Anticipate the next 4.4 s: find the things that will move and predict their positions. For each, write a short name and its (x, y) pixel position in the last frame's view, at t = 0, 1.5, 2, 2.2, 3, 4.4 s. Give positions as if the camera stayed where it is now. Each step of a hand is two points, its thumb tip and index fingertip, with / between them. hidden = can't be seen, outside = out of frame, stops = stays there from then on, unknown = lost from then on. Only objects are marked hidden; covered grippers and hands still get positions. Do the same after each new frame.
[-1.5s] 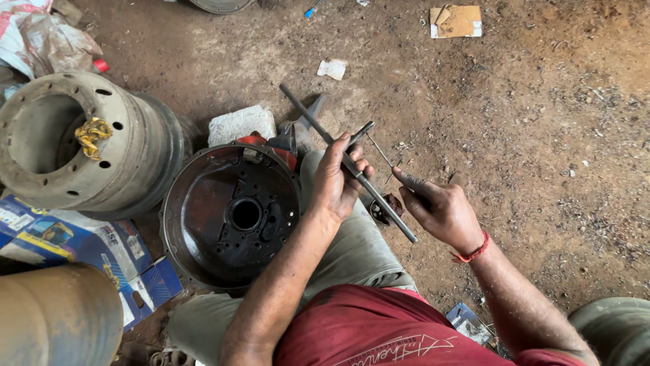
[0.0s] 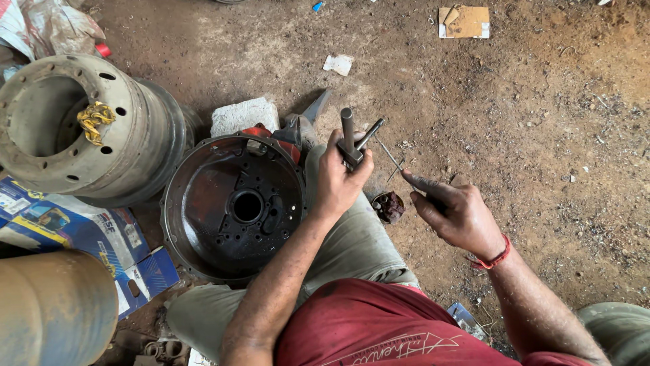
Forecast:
T-handle tap wrench with tap: (350, 154) (360, 172) (360, 171) (359, 171) (339, 158) (361, 186)
short thin metal scraper tool: (404, 175) (425, 190) (469, 168) (483, 156) (431, 169) (408, 172)
left hand: (371, 152)/(360, 139) (373, 167)/(380, 157) (371, 170)/(379, 163) (373, 173)/(381, 166) (362, 162)/(353, 149) (365, 167)/(379, 179)
right hand: (415, 199)/(406, 173) (436, 210)/(426, 187) (462, 172)/(452, 157) (475, 157)/(474, 137) (434, 193)/(431, 172) (428, 191)/(407, 170)

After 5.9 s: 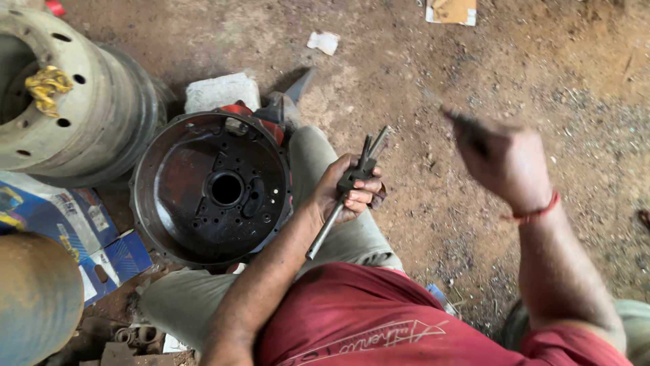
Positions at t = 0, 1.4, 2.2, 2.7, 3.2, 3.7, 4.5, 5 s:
T-handle tap wrench with tap: (354, 178) (338, 160) (327, 152) (339, 154) (336, 160) (331, 148) (351, 168) (357, 171)
short thin metal scraper tool: (452, 114) (403, 168) (414, 147) (403, 163) (441, 117) (405, 146) (415, 158) (428, 146)
left hand: (363, 159)/(373, 173) (357, 170)/(351, 180) (358, 169)/(352, 173) (354, 172)/(352, 178) (350, 176)/(353, 178) (352, 139)/(333, 131) (359, 140)/(377, 149) (366, 143)/(383, 153)
right hand: (459, 126)/(447, 111) (429, 188)/(409, 168) (421, 148)/(403, 128) (422, 182)/(406, 164) (449, 127)/(434, 116) (415, 170)/(408, 144) (432, 180)/(421, 156) (439, 159)/(427, 131)

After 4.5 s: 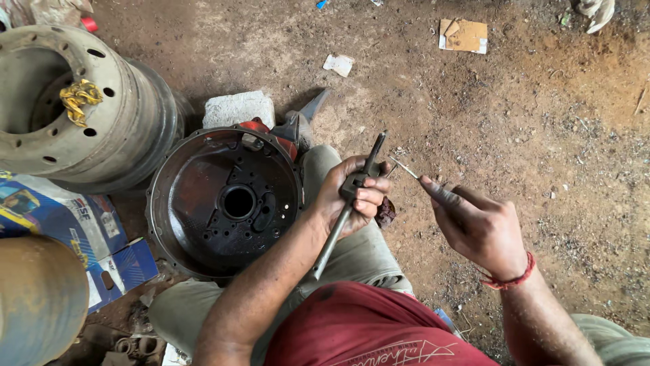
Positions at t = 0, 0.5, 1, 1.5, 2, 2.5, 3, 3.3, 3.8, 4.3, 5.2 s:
T-handle tap wrench with tap: (354, 186) (361, 189) (273, 181) (191, 323) (218, 317) (202, 291) (191, 303) (226, 289) (224, 305) (227, 287) (200, 261)
short thin metal scraper tool: (421, 181) (435, 169) hidden hidden hidden hidden hidden hidden hidden hidden hidden
long thin metal strip: hidden hidden hidden hidden (245, 92) (282, 125) (248, 220) (245, 243) (246, 265) (240, 256) (288, 186)
left hand: (364, 158)/(382, 169) (371, 162)/(388, 173) (272, 153)/(291, 161) (177, 305)/(189, 300) (207, 304)/(216, 303) (190, 277)/(199, 277) (193, 290)/(189, 286) (193, 293)/(205, 274) (145, 307)/(160, 305) (195, 284)/(208, 278) (182, 264)/(183, 260)
right hand: (438, 204)/(428, 179) (445, 183)/(435, 155) (532, 121)/(528, 103) (413, 86)/(414, 76) (239, 127)/(240, 132) (287, 130)/(285, 134) (247, 260)/(253, 264) (260, 298)/(265, 286) (258, 310)/(263, 299) (256, 292)/(263, 279) (292, 210)/(295, 179)

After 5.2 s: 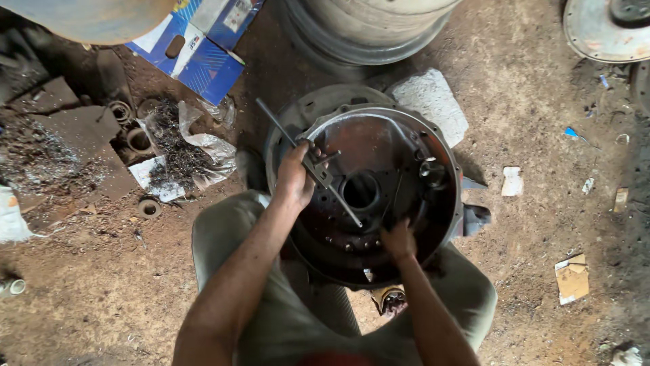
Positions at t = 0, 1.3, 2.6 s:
T-handle tap wrench with tap: (316, 169) (373, 104) (370, 105)
left hand: (303, 144)/(309, 145) (334, 143)/(341, 142) (367, 155)/(370, 157)
right hand: (377, 224)/(410, 216) (366, 122)/(368, 109) (374, 97)/(374, 59)

